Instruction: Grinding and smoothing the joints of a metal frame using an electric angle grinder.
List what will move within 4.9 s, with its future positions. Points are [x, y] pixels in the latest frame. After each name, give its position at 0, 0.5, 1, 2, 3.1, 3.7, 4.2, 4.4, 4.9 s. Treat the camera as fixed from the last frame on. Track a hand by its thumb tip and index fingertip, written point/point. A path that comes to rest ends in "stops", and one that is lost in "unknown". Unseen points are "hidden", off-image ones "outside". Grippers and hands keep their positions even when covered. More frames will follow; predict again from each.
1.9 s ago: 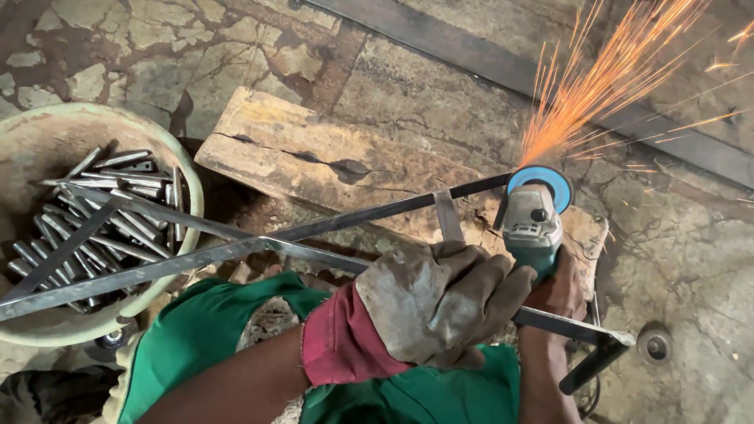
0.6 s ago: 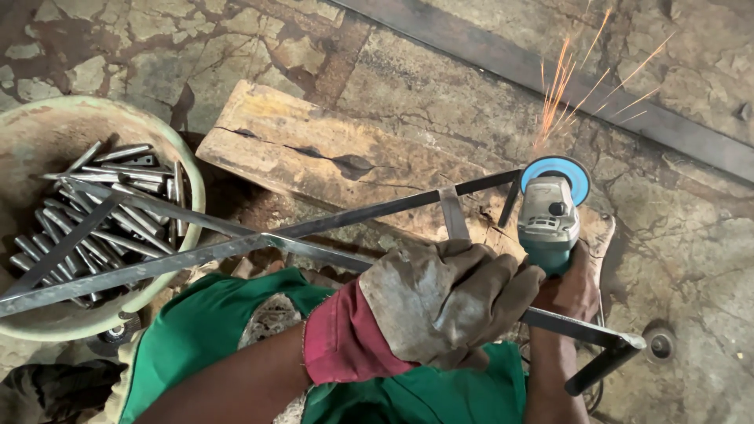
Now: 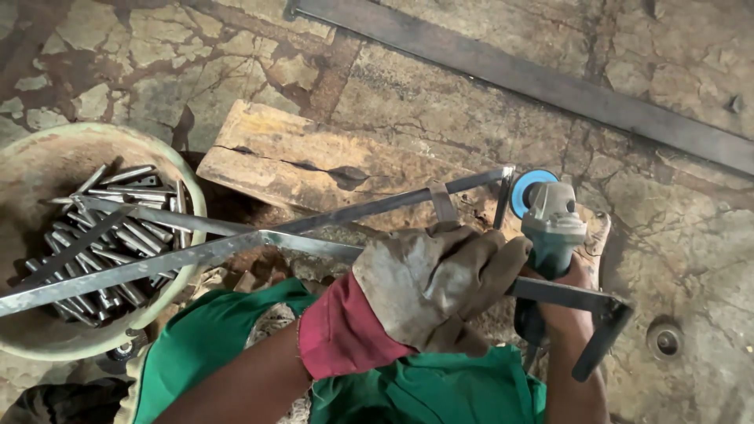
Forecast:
crossed metal frame: [264, 237] [282, 202] [278, 206] [279, 212] [286, 204] [279, 194] [278, 194] [280, 196] [288, 198]
teal angle grinder with blue disc: [550, 245] [541, 249] [532, 246] [527, 252] [528, 268] [555, 264] [547, 265] [534, 266] [541, 274]
left hand: [487, 348]/[518, 244] [492, 283]/[481, 166] [483, 289]/[473, 168] [488, 288]/[506, 190] [483, 273]/[490, 167] [469, 262]/[461, 154] [461, 267]/[479, 152] [459, 266]/[471, 156] [465, 268]/[486, 152]
right hand: [518, 266]/[538, 252] [522, 280]/[532, 258] [513, 273]/[539, 245] [516, 283]/[540, 248] [520, 306]/[538, 273] [541, 299]/[561, 290] [532, 302]/[564, 271] [527, 306]/[565, 266] [530, 317]/[556, 312]

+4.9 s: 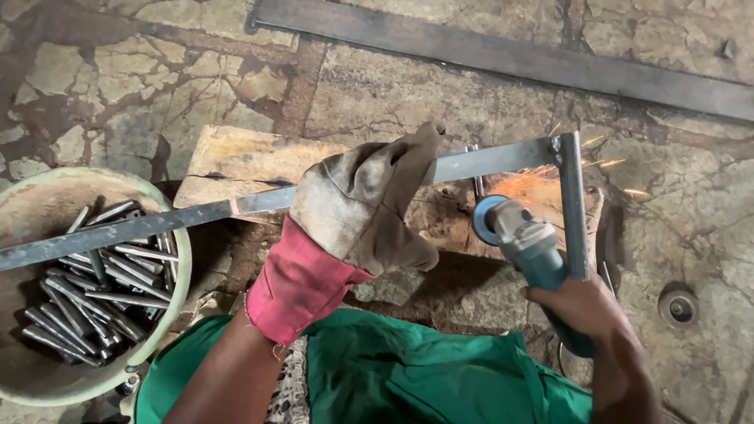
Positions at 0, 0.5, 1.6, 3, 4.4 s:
crossed metal frame: [236, 206] [236, 207] [228, 207] [225, 272] [227, 276]
teal angle grinder with blue disc: [536, 252] [535, 246] [522, 230] [544, 204] [538, 232]
left hand: [431, 254]/[427, 135] [431, 258]/[427, 142] [427, 256]/[421, 142] [430, 268]/[425, 253] [455, 297]/[452, 263]
right hand: [528, 296]/[557, 289] [530, 288]/[545, 264] [510, 265]/[544, 228] [523, 239]/[528, 220] [518, 268]/[552, 244]

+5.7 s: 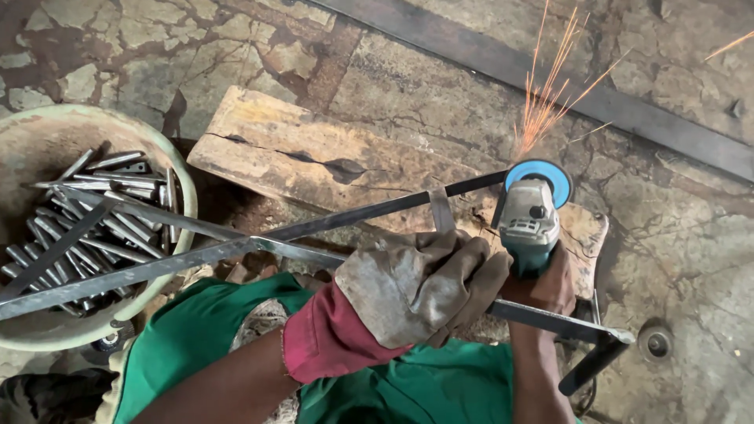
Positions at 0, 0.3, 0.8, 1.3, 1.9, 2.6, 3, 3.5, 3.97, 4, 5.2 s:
teal angle grinder with blue disc: [529, 233] [540, 224] [540, 235] [529, 237] [527, 233] [536, 228] [554, 235] [534, 233] [532, 236] [533, 236] [542, 242]
left hand: [472, 297]/[500, 257] [481, 290]/[490, 270] [478, 302]/[496, 272] [475, 298]/[499, 269] [468, 298]/[495, 261] [467, 293]/[500, 261] [475, 309]/[456, 318] [487, 304]/[464, 320] [480, 312]/[475, 304] [480, 310]/[481, 299] [483, 299]/[492, 274]
right hand: [507, 257]/[552, 234] [529, 254]/[560, 228] [522, 259]/[548, 240] [524, 263]/[553, 240] [523, 263]/[550, 238] [536, 264]/[555, 233] [521, 260]/[560, 246] [529, 259]/[553, 240] [534, 268]/[557, 238] [532, 267]/[556, 239] [522, 278]/[523, 256]

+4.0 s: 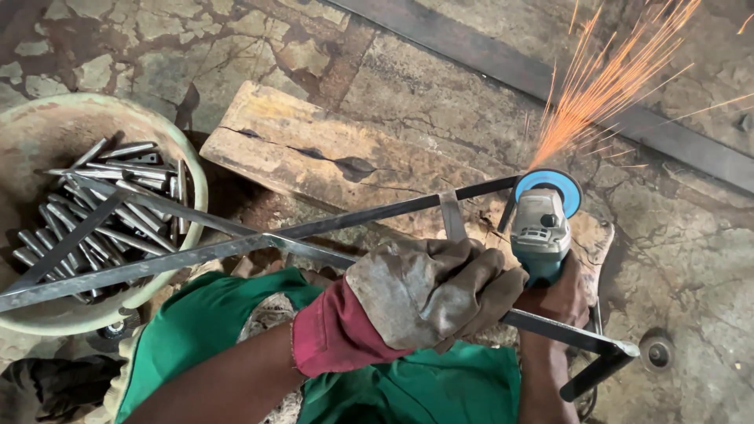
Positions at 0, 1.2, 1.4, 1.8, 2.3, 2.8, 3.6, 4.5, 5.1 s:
crossed metal frame: [267, 238] [266, 239] [267, 237] [268, 233] [265, 240] [264, 236] [260, 202] stops
teal angle grinder with blue disc: [541, 241] [549, 248] [549, 256] [545, 248] [558, 251] [543, 255] [535, 254] [546, 266] [512, 271]
left hand: [489, 314]/[491, 303] [493, 303]/[504, 279] [490, 294]/[493, 279] [484, 304]/[507, 276] [482, 300]/[511, 270] [490, 296]/[494, 283] [409, 242]/[409, 182] [435, 237]/[438, 214] [433, 231]/[445, 204]
right hand: [538, 272]/[564, 245] [528, 283]/[529, 261] [533, 289]/[531, 265] [513, 284]/[527, 257] [526, 283]/[551, 265] [516, 287]/[544, 264] [517, 286]/[555, 258] [524, 299]/[561, 272] [505, 312]/[538, 275]

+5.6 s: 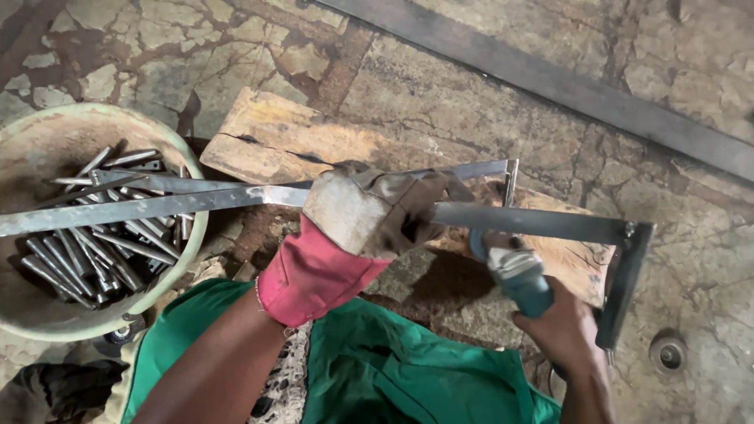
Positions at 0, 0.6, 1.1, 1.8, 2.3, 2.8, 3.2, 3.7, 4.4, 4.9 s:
crossed metal frame: [259, 194] [268, 196] [263, 196] [267, 191] [274, 183] [274, 164] [276, 157] [276, 154] [255, 191] [265, 228]
teal angle grinder with blue disc: [520, 274] [583, 257] [553, 254] [547, 264] [549, 262] [548, 267] [542, 261] [526, 245] [523, 267] [571, 250]
left hand: [428, 218]/[456, 188] [447, 221]/[447, 197] [436, 223]/[438, 208] [437, 215]/[446, 183] [436, 206]/[446, 140] [429, 203]/[436, 109] [429, 195]/[435, 99] [437, 204]/[437, 102] [435, 235]/[412, 209] [439, 264]/[412, 259]
right hand: [516, 316]/[544, 281] [560, 284]/[569, 269] [532, 278]/[543, 250] [530, 302]/[547, 277] [533, 300]/[555, 269] [534, 307]/[553, 282] [530, 304]/[548, 278] [518, 290]/[555, 249] [519, 307]/[543, 273] [547, 286]/[560, 277]

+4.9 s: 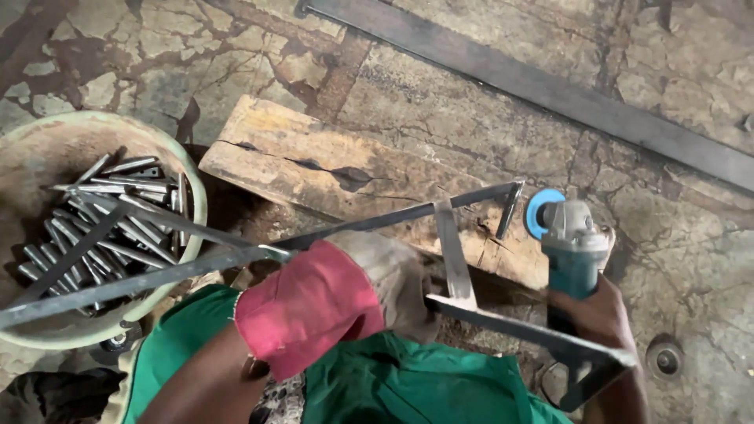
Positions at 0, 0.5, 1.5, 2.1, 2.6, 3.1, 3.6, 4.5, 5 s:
crossed metal frame: [260, 251] [257, 253] [258, 252] [256, 255] [269, 250] [266, 247] [248, 239] [247, 246] [247, 245]
teal angle grinder with blue disc: [574, 257] [558, 257] [544, 253] [552, 246] [548, 234] [541, 224] [550, 226] [536, 230] [541, 230]
left hand: [432, 280]/[406, 275] [347, 264]/[338, 260] [412, 326]/[393, 306] [415, 333]/[408, 311] [356, 305]/[363, 294] [374, 304]/[386, 282] [384, 277]/[388, 265] stops
right hand: [550, 294]/[564, 285] [537, 294]/[543, 273] [523, 288]/[548, 263] [529, 275]/[567, 260] [533, 263]/[571, 233] [520, 252]/[549, 227] [530, 255]/[552, 239] [509, 259]/[516, 256] [504, 265]/[540, 251]

